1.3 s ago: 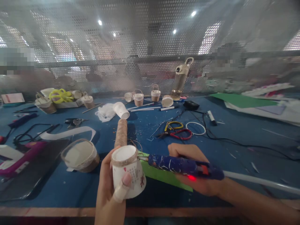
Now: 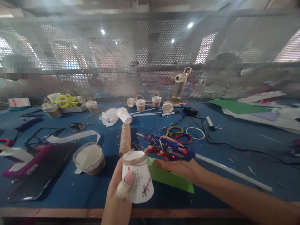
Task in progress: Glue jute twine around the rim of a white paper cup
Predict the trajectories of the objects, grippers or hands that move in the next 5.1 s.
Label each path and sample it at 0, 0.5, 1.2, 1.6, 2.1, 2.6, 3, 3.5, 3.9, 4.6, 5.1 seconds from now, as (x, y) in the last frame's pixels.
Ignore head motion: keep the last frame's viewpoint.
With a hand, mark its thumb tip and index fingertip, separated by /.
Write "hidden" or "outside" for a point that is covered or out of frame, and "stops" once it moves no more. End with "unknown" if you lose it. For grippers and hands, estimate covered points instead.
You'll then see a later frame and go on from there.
white printed paper cup with twine rim: (138, 178) (137, 174) (139, 178) (142, 181) (142, 178) (145, 174) (138, 176) (139, 174) (140, 174) (136, 175) (137, 174)
blue hot glue gun: (169, 147) (169, 146) (168, 144) (163, 148) (170, 151) (173, 155) (169, 147) (181, 152) (188, 157) (186, 166) (186, 168)
left hand: (131, 166)/(133, 152) (130, 163)/(131, 152) (135, 165)/(133, 154) (136, 170)/(137, 154) (137, 164)/(140, 151) (151, 170)/(138, 148) (136, 170)/(128, 150) (140, 167)/(129, 151) (142, 167)/(128, 152) (133, 167)/(127, 151) (135, 166)/(125, 151)
right hand: (151, 165)/(152, 148) (152, 167)/(156, 159) (149, 158)/(155, 157) (149, 166)/(153, 157) (155, 172)/(158, 156) (154, 171)/(161, 160) (152, 160)/(157, 152) (162, 165)/(170, 158) (168, 162)/(182, 162) (171, 171)/(184, 168) (175, 173)/(186, 168)

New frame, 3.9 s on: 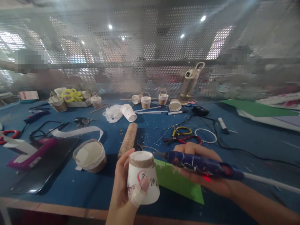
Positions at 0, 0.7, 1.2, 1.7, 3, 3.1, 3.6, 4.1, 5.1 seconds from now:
white printed paper cup with twine rim: (143, 178) (139, 179) (139, 178) (138, 176) (138, 181) (137, 180) (145, 181) stops
blue hot glue gun: (201, 164) (196, 173) (196, 175) (196, 176) (194, 161) (194, 154) (186, 155) (182, 154) (183, 155)
left hand: (146, 172)/(131, 152) (136, 170)/(129, 151) (138, 170)/(128, 150) (141, 170)/(125, 151) (132, 172)/(131, 151) (131, 172)/(130, 150) (141, 171)/(136, 152) (143, 170)/(136, 151) (147, 171)/(134, 152)
right hand: (177, 168)/(193, 169) (178, 177)/(193, 175) (183, 180)/(197, 176) (184, 179)/(197, 175) (181, 170)/(188, 171) (176, 164)/(179, 160) (167, 176)/(165, 155) (166, 182)/(165, 161) (165, 174)/(170, 165)

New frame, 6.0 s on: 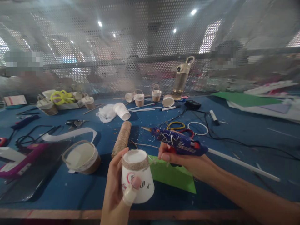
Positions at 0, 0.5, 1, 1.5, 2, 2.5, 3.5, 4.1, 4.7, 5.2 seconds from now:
white printed paper cup with twine rim: (137, 177) (140, 181) (141, 183) (141, 183) (141, 182) (143, 177) (143, 177) (134, 174) (132, 174) (131, 172)
blue hot glue gun: (178, 141) (172, 144) (170, 146) (168, 148) (169, 149) (173, 151) (183, 151) (178, 155) (188, 168) (191, 169)
left hand: (136, 169)/(124, 151) (137, 170)/(129, 152) (139, 172)/(131, 153) (140, 171)/(133, 151) (138, 170)/(130, 151) (156, 179)/(138, 152) (150, 172)/(129, 148) (140, 170)/(123, 150) (137, 169)/(120, 151) (141, 169)/(118, 152)
right hand: (157, 159)/(164, 149) (154, 165)/(160, 155) (154, 169)/(160, 156) (152, 171)/(159, 156) (153, 172)/(160, 157) (154, 173)/(162, 158) (160, 169)/(168, 157) (160, 172)/(164, 159) (173, 178)/(185, 171) (176, 176)/(188, 169)

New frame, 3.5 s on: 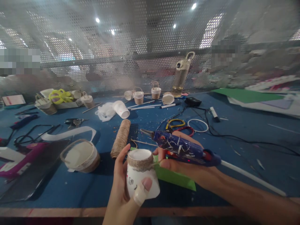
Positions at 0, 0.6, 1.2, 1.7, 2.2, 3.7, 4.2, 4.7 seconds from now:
white printed paper cup with twine rim: (142, 175) (133, 173) (131, 172) (130, 171) (131, 171) (148, 187) (141, 177) (139, 179)
blue hot glue gun: (183, 148) (178, 152) (188, 165) (191, 167) (189, 165) (187, 155) (191, 152) (177, 146)
left hand: (149, 170)/(128, 146) (139, 168)/(122, 148) (136, 168)/(119, 149) (140, 167)/(117, 151) (140, 166)/(116, 150) (154, 186)/(144, 154) (145, 170)/(128, 146) (141, 172)/(125, 149)
right hand: (160, 167)/(168, 155) (159, 170)/(163, 157) (172, 176)/(184, 169) (176, 174)/(187, 167) (178, 171)/(189, 164) (165, 163)/(176, 160) (165, 162)/(176, 159) (157, 161)/(161, 152)

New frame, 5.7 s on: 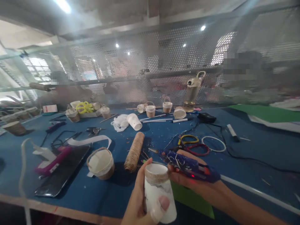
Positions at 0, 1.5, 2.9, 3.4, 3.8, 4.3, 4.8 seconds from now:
white printed paper cup with twine rim: (159, 193) (167, 180) (166, 196) (164, 202) (164, 204) (152, 196) (154, 200)
blue hot glue gun: (188, 166) (199, 164) (192, 168) (190, 172) (188, 173) (187, 168) (190, 169)
left hand: (164, 193)/(152, 160) (155, 185)/(158, 173) (151, 185)/(152, 196) (145, 176)/(150, 176) (169, 205)/(153, 168) (152, 186)/(143, 165) (155, 192)/(145, 167)
right hand: (168, 176)/(174, 172) (176, 175)/(184, 167) (178, 193)/(182, 177) (179, 199)/(182, 179) (176, 200)/(179, 178) (171, 181)/(175, 171) (171, 170)/(175, 167)

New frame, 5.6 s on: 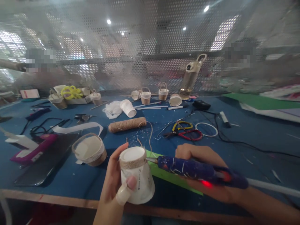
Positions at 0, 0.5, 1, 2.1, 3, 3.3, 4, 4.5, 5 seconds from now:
white printed paper cup with twine rim: (136, 176) (136, 172) (135, 171) (134, 175) (143, 179) (142, 178) (145, 182) (150, 180) (143, 176)
blue hot glue gun: (199, 171) (200, 182) (198, 177) (193, 166) (184, 152) (187, 149) (179, 149) (179, 147) (178, 153)
left hand: (135, 169)/(126, 146) (138, 167)/(126, 147) (139, 165)/(124, 146) (132, 165)/(127, 146) (145, 170)/(136, 150) (144, 167)/(136, 149) (147, 173)/(139, 151) (156, 176)/(147, 148) (149, 172)/(135, 153)
right hand: (179, 178)/(192, 174) (184, 186)/(196, 179) (184, 180)/(197, 174) (180, 174)/(193, 170) (165, 169)/(167, 156) (165, 167)/(170, 157) (161, 168)/(167, 156) (160, 167)/(168, 156) (160, 166)/(168, 157)

